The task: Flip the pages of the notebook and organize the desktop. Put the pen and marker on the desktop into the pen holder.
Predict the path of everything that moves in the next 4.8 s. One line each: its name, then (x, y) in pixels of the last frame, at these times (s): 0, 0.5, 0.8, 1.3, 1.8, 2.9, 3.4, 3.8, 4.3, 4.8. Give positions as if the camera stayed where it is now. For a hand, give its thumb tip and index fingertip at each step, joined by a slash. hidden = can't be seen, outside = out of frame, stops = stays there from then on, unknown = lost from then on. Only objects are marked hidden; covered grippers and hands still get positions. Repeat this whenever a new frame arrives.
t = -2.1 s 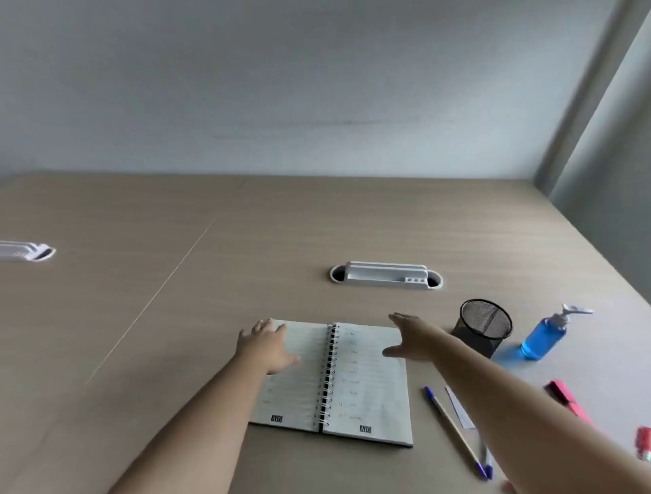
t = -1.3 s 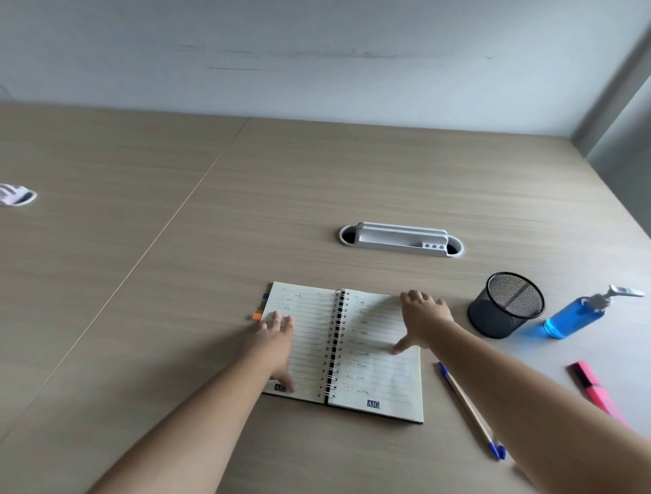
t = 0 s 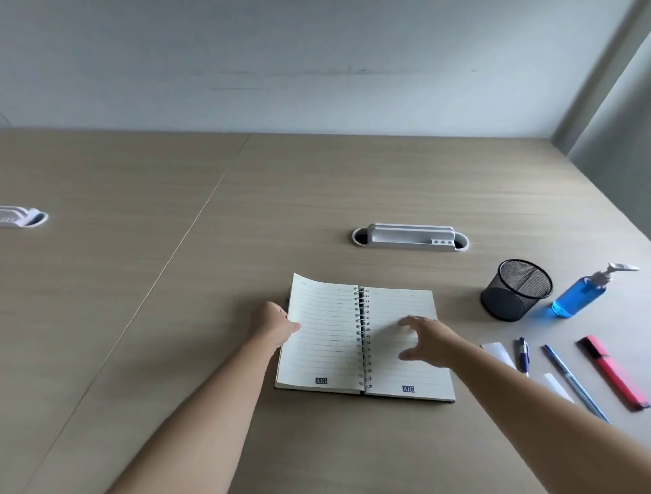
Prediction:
spiral notebook: (363, 339) (361, 340) (362, 339) (363, 339) (370, 299) (376, 280) stops
tan pen with blue ends: (495, 388) (495, 388) (495, 388) (495, 388) (495, 388) (495, 388) (493, 394) (524, 323) (525, 261) (521, 275)
blue and white click pen: (524, 360) (524, 360) (524, 360) (524, 360) (524, 360) (524, 360) (537, 383) (576, 326) (542, 261) (522, 268)
left hand: (296, 328)/(281, 321) (333, 347)/(320, 292) (347, 380)/(349, 299) (338, 408)/(334, 338) (346, 342)/(339, 301) (471, 370)/(471, 347) (469, 370)/(471, 362) (509, 316)/(511, 311) (530, 256)/(523, 252) (547, 283)/(548, 278)
right hand: (398, 356)/(397, 323) (404, 367)/(399, 324) (403, 367)/(399, 322) (405, 401)/(401, 348) (413, 347)/(408, 303) (548, 364)/(549, 371) (523, 378)/(548, 387) (561, 329)/(578, 342) (537, 270)/(538, 272) (588, 305)/(597, 316)

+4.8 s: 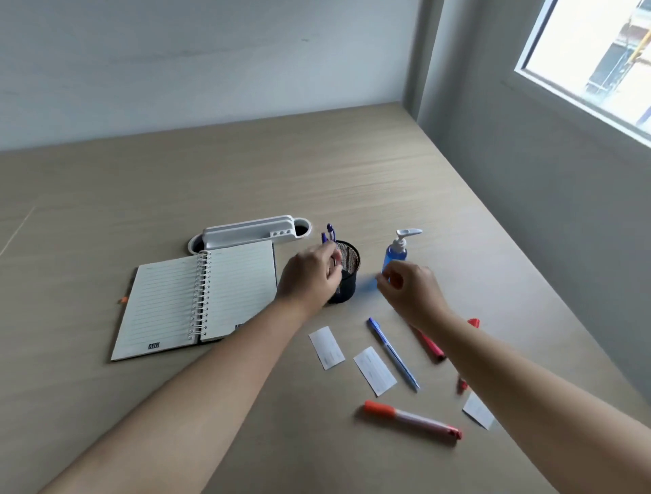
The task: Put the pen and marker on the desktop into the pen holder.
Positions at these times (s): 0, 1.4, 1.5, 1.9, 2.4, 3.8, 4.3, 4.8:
light blue pen: (393, 353) (323, 242) (321, 256) (291, 205) stops
orange-capped white marker: (412, 419) (353, 240) (349, 247) (309, 204) stops
pink highlighter: (429, 344) (429, 344) (429, 344) (429, 344) (427, 330) (328, 271) (296, 232) (296, 232)
red marker: (468, 354) (468, 354) (468, 354) (468, 354) (471, 355) (349, 259) (314, 224) (314, 224)
left hand: (336, 266)/(337, 261) (319, 220)/(317, 230) (320, 238)/(317, 250) (319, 233)/(321, 222) (427, 319)/(404, 306) (328, 253)/(324, 248) (312, 252)/(305, 250) (317, 269)/(314, 269)
right hand: (380, 278)/(387, 287) (348, 242)/(348, 244) (343, 249)/(348, 252) (372, 258)/(363, 255) (470, 330)/(488, 347) (347, 250)/(350, 252) (359, 256)/(362, 259) (348, 265)/(352, 269)

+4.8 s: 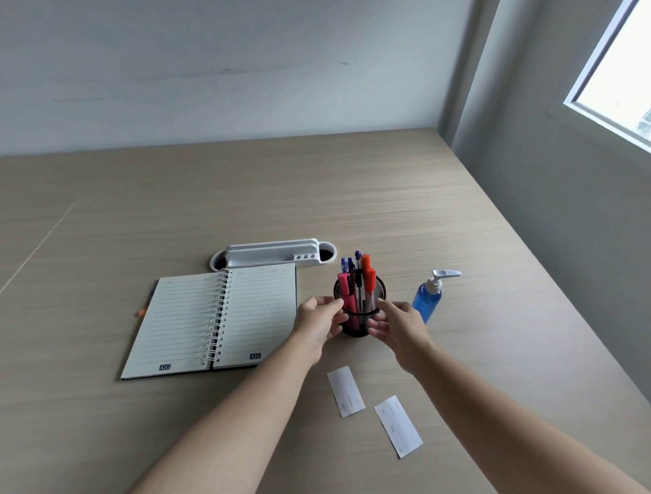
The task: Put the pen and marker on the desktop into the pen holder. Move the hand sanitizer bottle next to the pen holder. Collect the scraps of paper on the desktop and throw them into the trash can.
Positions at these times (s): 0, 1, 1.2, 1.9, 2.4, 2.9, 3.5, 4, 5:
black mesh pen holder: (359, 308) (328, 264) stops
blue hand sanitizer pump bottle: (427, 300) (427, 300) (427, 300) (401, 261) (384, 262) stops
white paper scrap: (346, 391) (346, 391) (346, 391) (346, 391) (346, 391) (349, 389) (347, 386) (426, 402) (403, 435)
white paper scrap: (398, 426) (398, 426) (398, 426) (398, 426) (398, 426) (394, 422) (406, 402) (451, 403) (425, 440)
white paper scrap: (520, 481) (520, 481) (520, 481) (520, 481) (520, 481) (520, 481) (520, 481) (520, 481) outside
left hand: (341, 302)/(338, 301) (362, 303)/(362, 307) (420, 282)/(414, 272) (407, 232)/(409, 228) (389, 242)/(383, 223) (361, 402)/(336, 352) (339, 379)/(334, 381) (436, 421)/(434, 408) (408, 456)/(407, 445)
right hand: (374, 300)/(378, 305) (407, 346)/(405, 347) (438, 320)/(441, 310) (396, 265)/(401, 249) (392, 284)/(400, 267) (402, 449)/(381, 371) (406, 406)/(411, 412) (456, 403)/(464, 403) outside

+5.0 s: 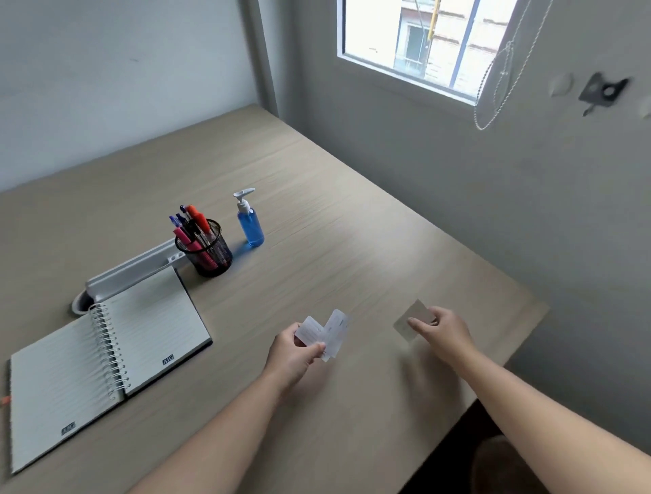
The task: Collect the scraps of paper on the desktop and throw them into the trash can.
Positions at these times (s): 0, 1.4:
white paper scrap: (311, 332) outside
white paper scrap: (334, 332) outside
white paper scrap: (414, 320) outside
left hand: (322, 345)/(320, 340) outside
right hand: (407, 321)/(415, 328) outside

